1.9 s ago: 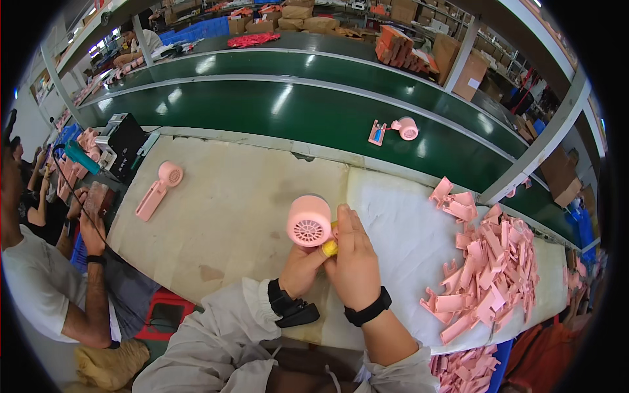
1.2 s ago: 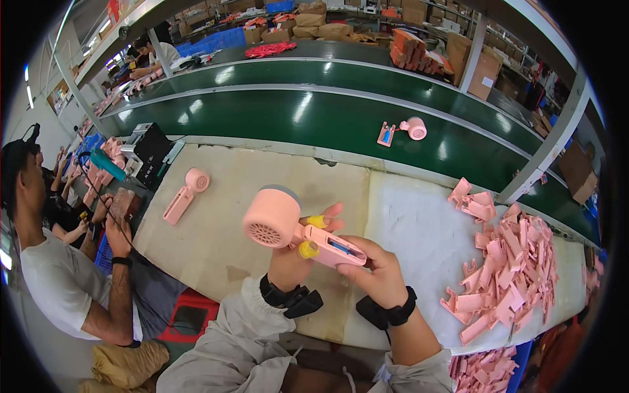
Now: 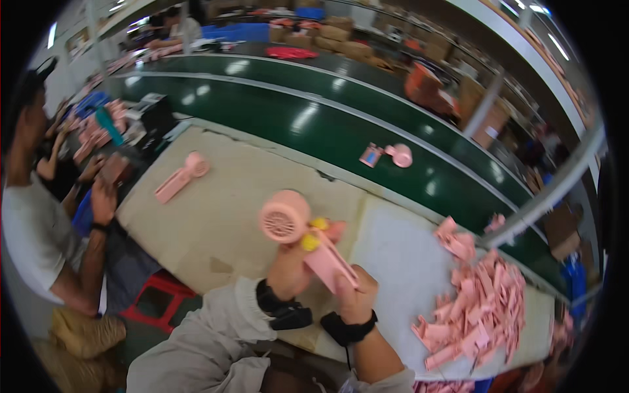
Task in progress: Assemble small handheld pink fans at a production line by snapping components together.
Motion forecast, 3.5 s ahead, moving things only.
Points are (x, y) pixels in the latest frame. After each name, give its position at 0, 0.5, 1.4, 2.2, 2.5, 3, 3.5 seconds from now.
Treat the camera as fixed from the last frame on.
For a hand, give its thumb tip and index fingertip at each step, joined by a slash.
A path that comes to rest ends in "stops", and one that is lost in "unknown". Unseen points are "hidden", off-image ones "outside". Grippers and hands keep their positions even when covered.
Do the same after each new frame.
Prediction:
pink handheld fan: (309, 241) (279, 209) (301, 212) (209, 190) (190, 185) stops
pink handheld fan: (387, 154) (387, 154) (387, 154) (387, 154) (354, 139) (354, 144) (344, 243)
left hand: (312, 235)/(322, 221) (275, 195)/(284, 191) (308, 204)/(314, 193) (253, 157)/(250, 144) (338, 143)/(327, 139) (356, 133)/(361, 138) (343, 207)/(359, 221)
right hand: (332, 275)/(336, 277) (315, 274)/(315, 266) (332, 240)/(328, 239) (327, 237)/(324, 234) (333, 239)/(330, 234) (351, 226)/(357, 212) (368, 241)/(364, 217)

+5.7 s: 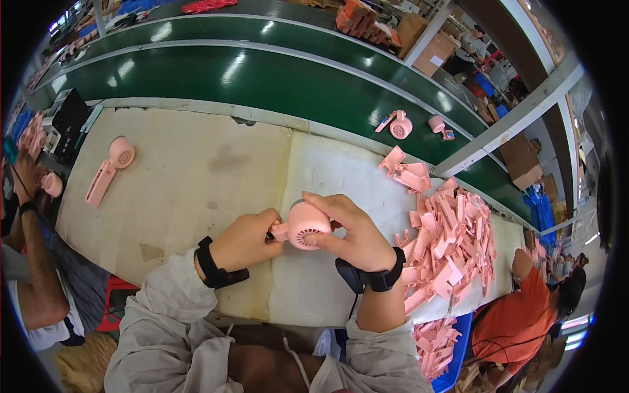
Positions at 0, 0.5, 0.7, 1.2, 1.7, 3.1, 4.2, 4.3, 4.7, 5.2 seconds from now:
pink handheld fan: (298, 228) (294, 224) (271, 212) (249, 181) (247, 173) (223, 200) (125, 175) stops
pink handheld fan: (396, 124) (396, 124) (396, 124) (396, 124) (396, 124) (396, 124) (339, 104) (333, 105) (282, 195) (289, 201)
pink handle cover: hidden hidden hidden (382, 175) (313, 191) (256, 218) hidden hidden hidden hidden
left hand: (277, 242)/(275, 228) (289, 244)/(287, 238) (283, 218)/(288, 219) (268, 187)/(278, 181) (259, 181)/(268, 170) (223, 188)/(233, 166) (181, 158)/(173, 134) (206, 156)/(208, 141) (259, 160)/(296, 186) (272, 204)/(284, 196)
right hand: (313, 243)/(307, 198) (315, 229)/(307, 193) (368, 178)/(366, 157) (377, 164)/(381, 143) (319, 206)/(325, 176) (266, 224)/(262, 224) (336, 112)/(359, 109) (330, 119)/(351, 108) (314, 202)/(325, 161) (334, 208)/(334, 187)

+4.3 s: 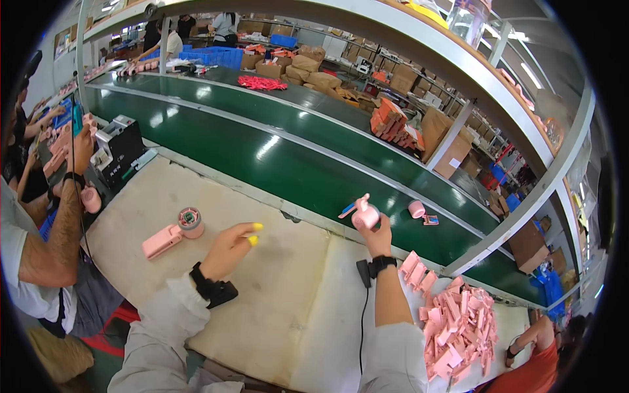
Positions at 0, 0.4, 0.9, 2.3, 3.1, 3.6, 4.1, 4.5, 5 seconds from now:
pink handheld fan: (363, 212) (326, 286) (332, 291) (323, 308) (300, 273) (291, 258) (282, 263) (276, 268) (253, 263)
pink handle cover: hidden hidden hidden hidden (408, 269) (339, 271) (315, 278) (290, 285) hidden
left hand: (254, 240)/(257, 227) (299, 253)/(327, 279) (307, 291)/(317, 286) (303, 316)/(301, 308) (303, 270)/(310, 275) (294, 261)/(301, 257) (293, 269)/(299, 260) (270, 262)/(275, 252) (256, 259)/(255, 255)
right hand: (358, 223)/(376, 213) (340, 293)/(353, 261) (356, 299)/(360, 284) (338, 320)/(336, 294) (409, 266)/(408, 260) (332, 275)/(337, 258) (296, 289)/(311, 259) (296, 297)/(298, 299) (274, 304)/(277, 302)

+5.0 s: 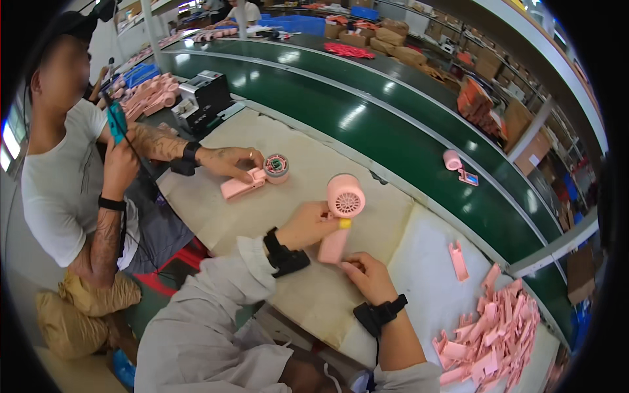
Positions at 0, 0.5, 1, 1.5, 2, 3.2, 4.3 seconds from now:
pink handheld fan: (340, 216) (250, 159) (244, 164) stops
pink handheld fan: (459, 167) (459, 167) (473, 162) (481, 158) (437, 244) (390, 252) (388, 262)
left hand: (341, 214)/(340, 211) (246, 164)/(240, 159) (453, 178)/(458, 175) (438, 160)/(443, 158) (400, 258)/(414, 247) (373, 259)/(377, 257) (371, 277)/(371, 266)
right hand: (348, 263)/(351, 263) (374, 248)/(373, 245) (362, 250)/(362, 245) (375, 235)/(370, 225) (444, 231)/(423, 218) (416, 257)/(423, 243) (402, 279)/(407, 243)

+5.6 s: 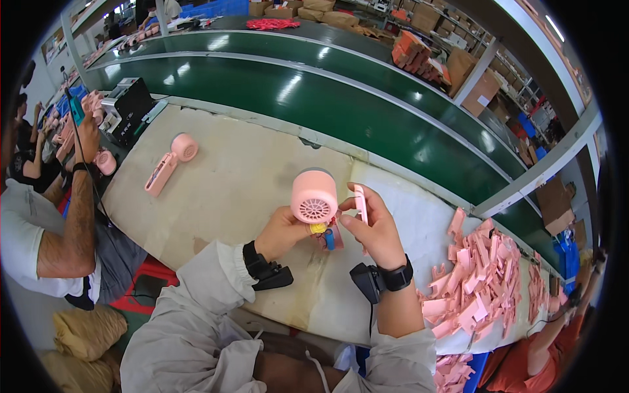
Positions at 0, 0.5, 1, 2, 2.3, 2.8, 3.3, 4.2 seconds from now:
pink handheld fan: (318, 207) (327, 214) (315, 199) (311, 197) (285, 198) (288, 197) (301, 198) (308, 203)
pink handle cover: (361, 204) (356, 209) (369, 200) (328, 214) hidden hidden hidden hidden
left hand: (321, 224)/(329, 213) (325, 231)/(334, 221) (310, 204)/(320, 192) (295, 195)/(302, 183) (282, 193)/(291, 181) (284, 192)/(294, 180) (277, 186)/(295, 180) (272, 193)/(285, 178)
right hand: (346, 219)/(357, 187) (341, 225)/(347, 192) (349, 213)/(363, 183) (329, 222)/(333, 217) (320, 226)/(327, 230) (322, 222)/(325, 222) (314, 221)/(317, 214) (320, 220)/(320, 220)

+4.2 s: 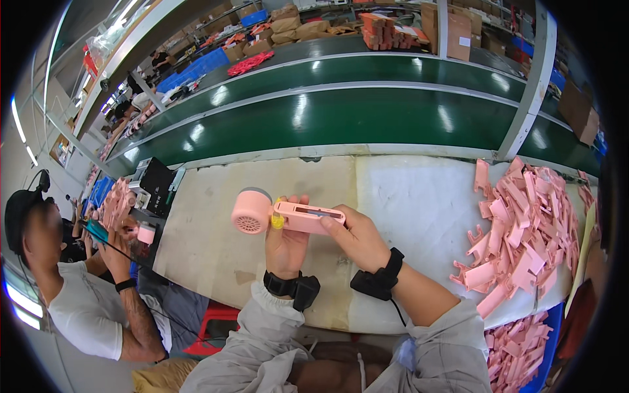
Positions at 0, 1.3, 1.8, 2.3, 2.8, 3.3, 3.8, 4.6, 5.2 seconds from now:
pink handheld fan: (282, 214) (199, 201) (188, 218) stops
bunch of pink handle covers: hidden hidden hidden hidden (499, 361) (502, 361) (513, 371) (566, 338) (493, 187)
left hand: (275, 216)/(285, 198) (199, 204)/(185, 195) (310, 247)/(318, 221) (464, 384)/(480, 368) (491, 369)/(488, 338) (495, 372)/(496, 357) (496, 383)/(505, 367) (540, 370)/(560, 331) (484, 217)/(479, 191)
right hand: (323, 225)/(329, 224) (332, 243)/(332, 231) (519, 323)/(535, 309) (518, 369)/(523, 368) (500, 370)/(502, 368) (495, 366)/(499, 362) (500, 382)/(508, 378) unknown

